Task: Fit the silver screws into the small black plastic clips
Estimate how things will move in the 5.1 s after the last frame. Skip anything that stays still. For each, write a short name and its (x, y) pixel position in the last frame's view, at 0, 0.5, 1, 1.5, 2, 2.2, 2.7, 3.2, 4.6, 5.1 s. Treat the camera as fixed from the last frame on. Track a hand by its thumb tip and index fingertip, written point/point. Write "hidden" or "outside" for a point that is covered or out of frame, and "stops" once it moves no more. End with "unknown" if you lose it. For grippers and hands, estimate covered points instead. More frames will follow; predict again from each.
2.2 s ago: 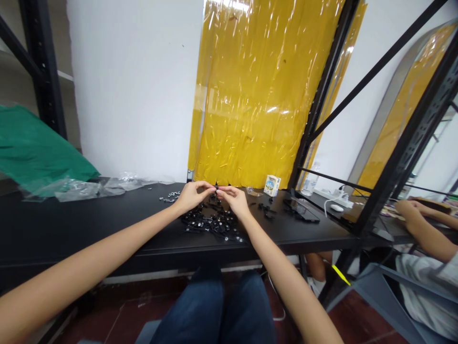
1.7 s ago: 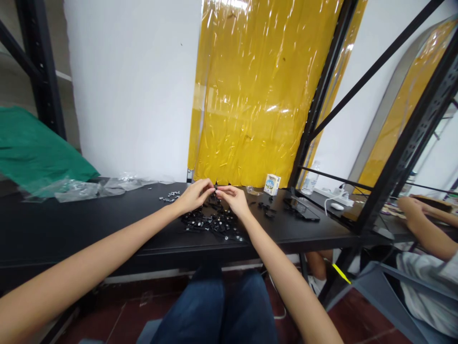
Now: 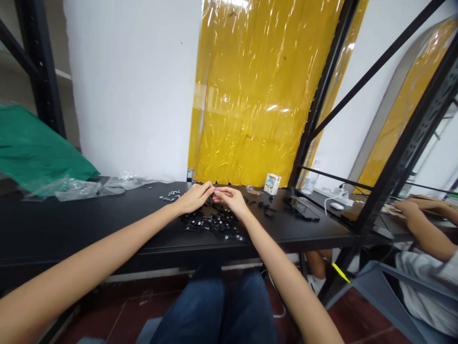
small black plastic clip: (213, 191) (213, 192) (214, 194) (217, 194) (219, 201) (219, 200) (217, 196) stops
left hand: (215, 188)/(213, 195) (214, 190)/(210, 197) (215, 189)/(211, 196) (221, 204)/(222, 191) (221, 207)/(222, 199) (221, 209)/(225, 201) (217, 195)/(219, 193) (217, 197)/(219, 193) (215, 199)/(213, 199) (217, 198)/(217, 196)

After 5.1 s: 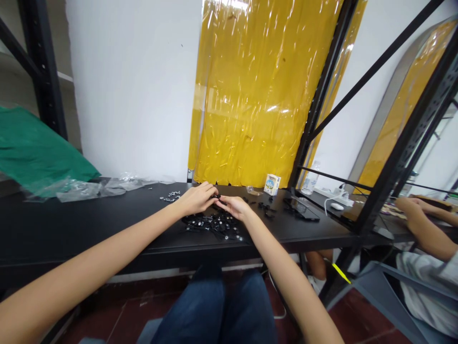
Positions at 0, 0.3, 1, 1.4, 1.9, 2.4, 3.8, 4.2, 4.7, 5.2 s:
left hand: (217, 198)/(217, 196) (216, 197)/(214, 197) (215, 198)/(212, 198) (216, 197)/(208, 199) (216, 200)/(210, 201) (196, 180)/(181, 190) (218, 200)/(223, 197) (218, 202)/(216, 203) (180, 184)/(181, 180) (202, 225)/(204, 223)
right hand: (220, 198)/(220, 196) (220, 199)/(220, 197) (216, 201)/(216, 198) (216, 200)/(215, 197) (218, 200)/(215, 198) (226, 194)/(224, 192) (228, 185)/(219, 189) (226, 184)/(213, 193) (225, 184)/(217, 190) (218, 192)/(216, 197)

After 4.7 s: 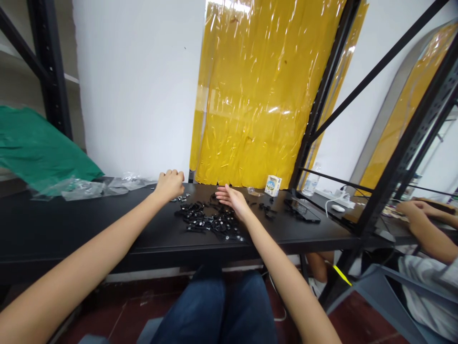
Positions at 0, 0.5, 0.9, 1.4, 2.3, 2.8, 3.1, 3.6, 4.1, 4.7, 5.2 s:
small black plastic clip: hidden (217, 196) (214, 197) (213, 197) (216, 192) (218, 191) (218, 190) stops
left hand: (182, 185)/(183, 181) (203, 225)/(205, 223) (205, 217)/(206, 215) (210, 202)/(209, 202) (216, 195)/(214, 198) (217, 191)/(215, 194) (219, 189)/(217, 193) (219, 189)/(218, 195) (220, 187)/(217, 189) stops
right hand: (226, 185)/(218, 190) (219, 192)/(216, 197) (219, 193)/(215, 198) (217, 195)/(214, 197) (216, 196)/(216, 191) (216, 196)/(217, 192) (218, 196)/(219, 192) (217, 197)/(218, 193) (220, 192)/(221, 187) stops

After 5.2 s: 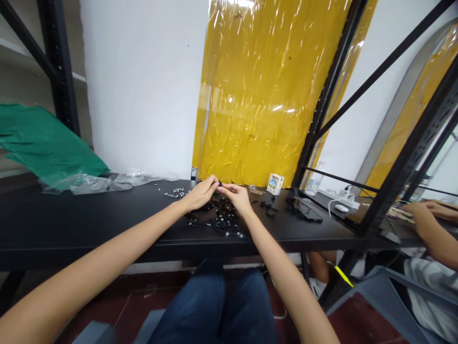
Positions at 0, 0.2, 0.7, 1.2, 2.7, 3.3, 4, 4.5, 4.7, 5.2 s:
left hand: (219, 183)/(217, 189) (218, 184)/(216, 190) (219, 185)/(215, 194) (219, 186)/(217, 192) (219, 186)/(219, 187) (218, 187)/(217, 191) (217, 187)/(214, 194) (217, 184)/(212, 197) (218, 186)/(214, 193) (217, 184)/(213, 194)

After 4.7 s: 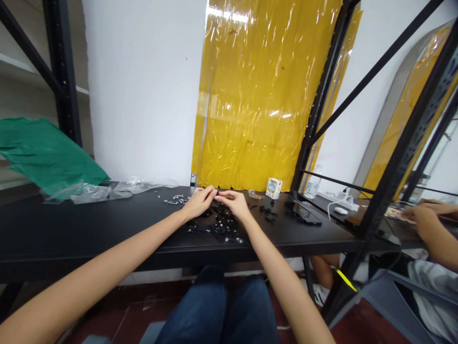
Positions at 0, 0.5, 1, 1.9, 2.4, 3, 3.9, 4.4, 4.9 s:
right hand: (217, 199)/(217, 194) (217, 198)/(218, 193) (218, 198)/(219, 193) (225, 192)/(226, 189) (256, 186)/(257, 186) (247, 182)/(247, 182) (226, 191)/(225, 190) (217, 200)/(216, 199) (215, 199)/(216, 197)

